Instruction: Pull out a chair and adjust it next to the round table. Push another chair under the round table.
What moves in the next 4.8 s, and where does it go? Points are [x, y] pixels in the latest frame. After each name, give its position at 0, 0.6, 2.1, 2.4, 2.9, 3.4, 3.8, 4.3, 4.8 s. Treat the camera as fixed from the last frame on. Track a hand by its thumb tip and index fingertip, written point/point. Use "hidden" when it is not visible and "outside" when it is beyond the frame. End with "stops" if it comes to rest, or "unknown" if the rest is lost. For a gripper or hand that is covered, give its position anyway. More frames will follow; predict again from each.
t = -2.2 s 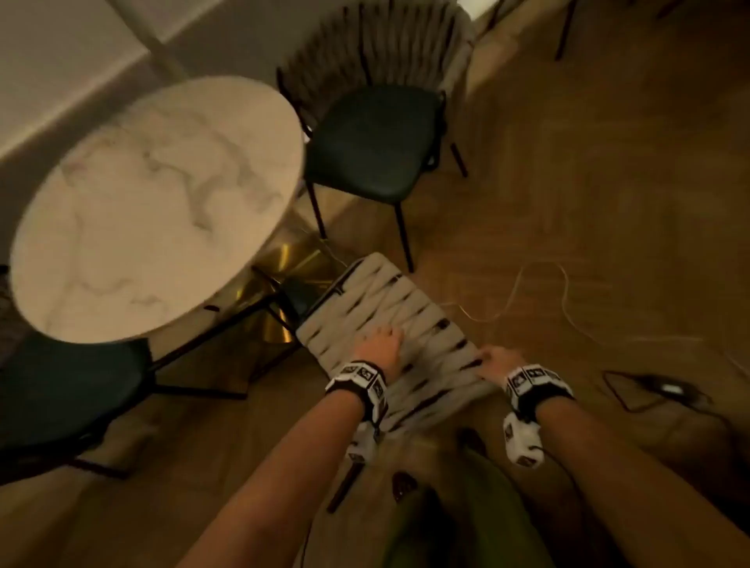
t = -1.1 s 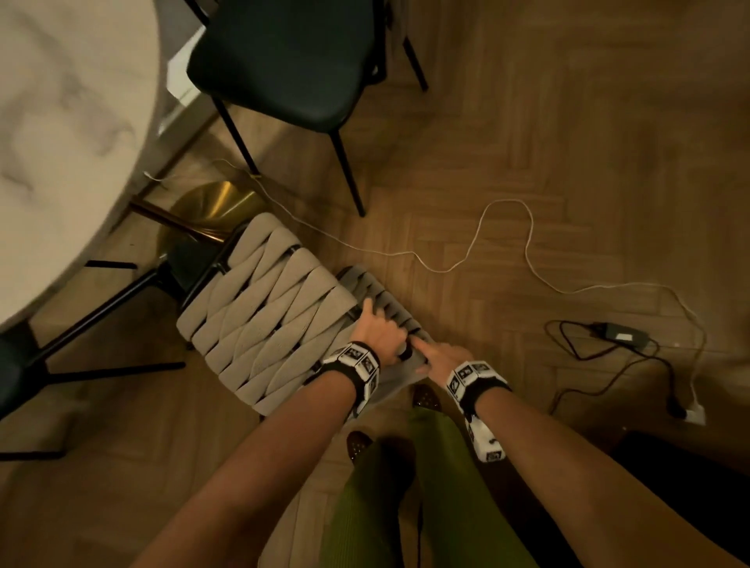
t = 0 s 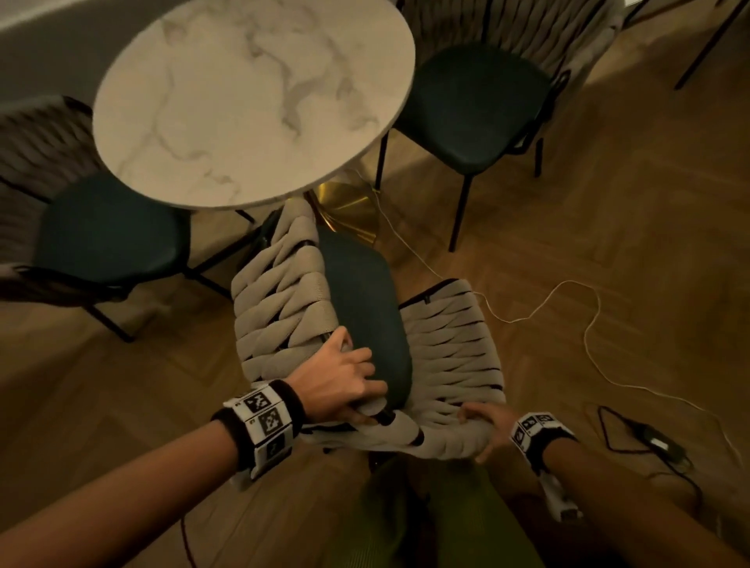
woven chair with green seat: [357, 334] [314, 344] [351, 337] [353, 332] [344, 296] [344, 286] [352, 276] stops
left hand: [369, 424]/[373, 397] [242, 437]/[253, 417] [215, 411]/[171, 392] [219, 401]/[171, 381] [213, 351]/[171, 335] [217, 338]/[176, 325] [188, 364]/[177, 357] [3, 406]/[10, 401] outside
right hand: [478, 471]/[466, 429] [438, 406]/[416, 390] [453, 322]/[484, 280] [454, 303]/[477, 286] [432, 256]/[453, 239] [431, 243]/[452, 223] [367, 250]/[385, 221] [127, 264]/[135, 235] [12, 289]/[14, 264]

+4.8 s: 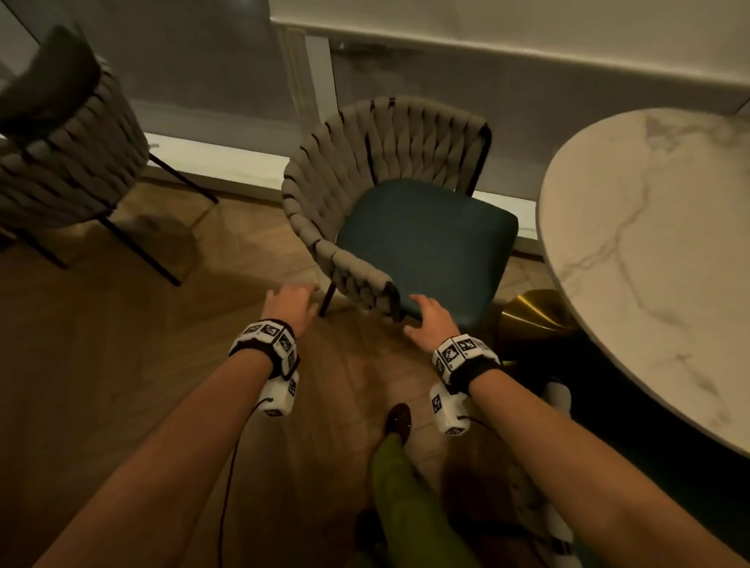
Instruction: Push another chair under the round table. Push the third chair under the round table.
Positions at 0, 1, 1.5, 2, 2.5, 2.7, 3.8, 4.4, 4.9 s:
woven chair with green seat: [404, 228] [403, 207] [415, 196] [411, 196] [412, 194] [408, 197] [540, 326] hidden hidden
left hand: [315, 303]/[315, 286] [348, 259]/[346, 249] [374, 263]/[368, 255] [370, 272]/[366, 262] [358, 271]/[363, 253] [347, 272]/[363, 248] unknown
right hand: [405, 328]/[412, 297] [375, 268]/[370, 254] [407, 267]/[397, 255] [398, 277]/[391, 264] [410, 283]/[403, 266] [415, 300]/[408, 269] unknown

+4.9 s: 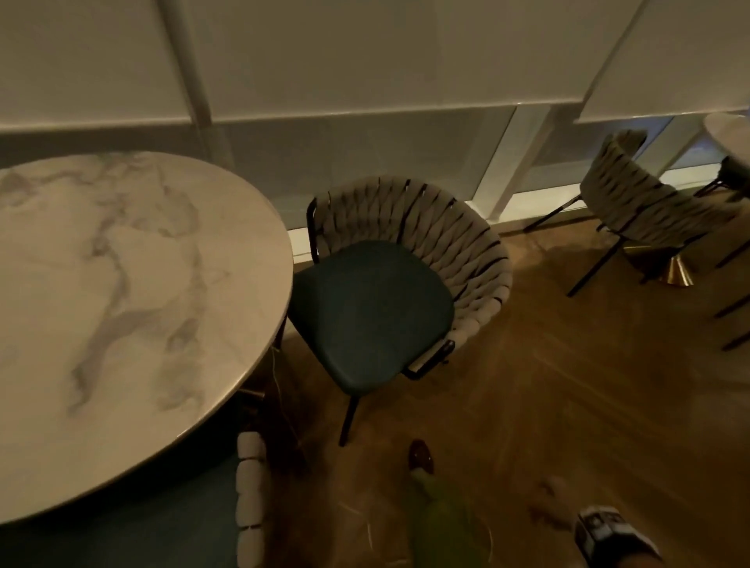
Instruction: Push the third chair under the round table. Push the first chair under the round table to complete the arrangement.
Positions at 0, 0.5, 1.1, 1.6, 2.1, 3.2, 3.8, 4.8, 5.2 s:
woven chair with green seat: [393, 293] [393, 293] [405, 284] [388, 273] [372, 260] [386, 251] [387, 254] [357, 290] [357, 290]

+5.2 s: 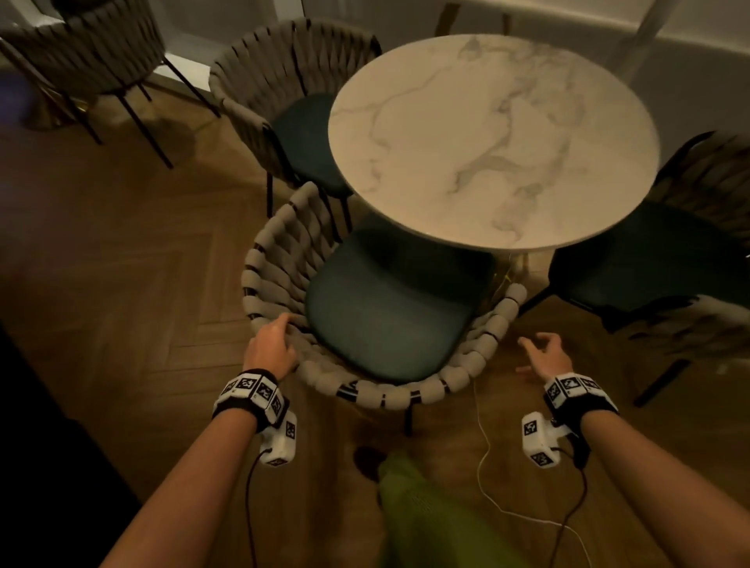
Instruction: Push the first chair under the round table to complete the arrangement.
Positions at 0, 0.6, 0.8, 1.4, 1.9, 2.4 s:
woven chair with green seat: [381, 307] [386, 322] [383, 324] [377, 324] [375, 326] [377, 330]
left hand: [288, 346]/[295, 323] [255, 287]/[244, 258] [263, 277]/[248, 245] [271, 258]/[258, 231] [266, 264]/[255, 236] [265, 267]/[257, 241]
right hand: [519, 340]/[535, 335] [455, 352]/[501, 328] [447, 358]/[502, 336] [438, 366]/[487, 356] [439, 379]/[485, 363] [440, 388]/[484, 370]

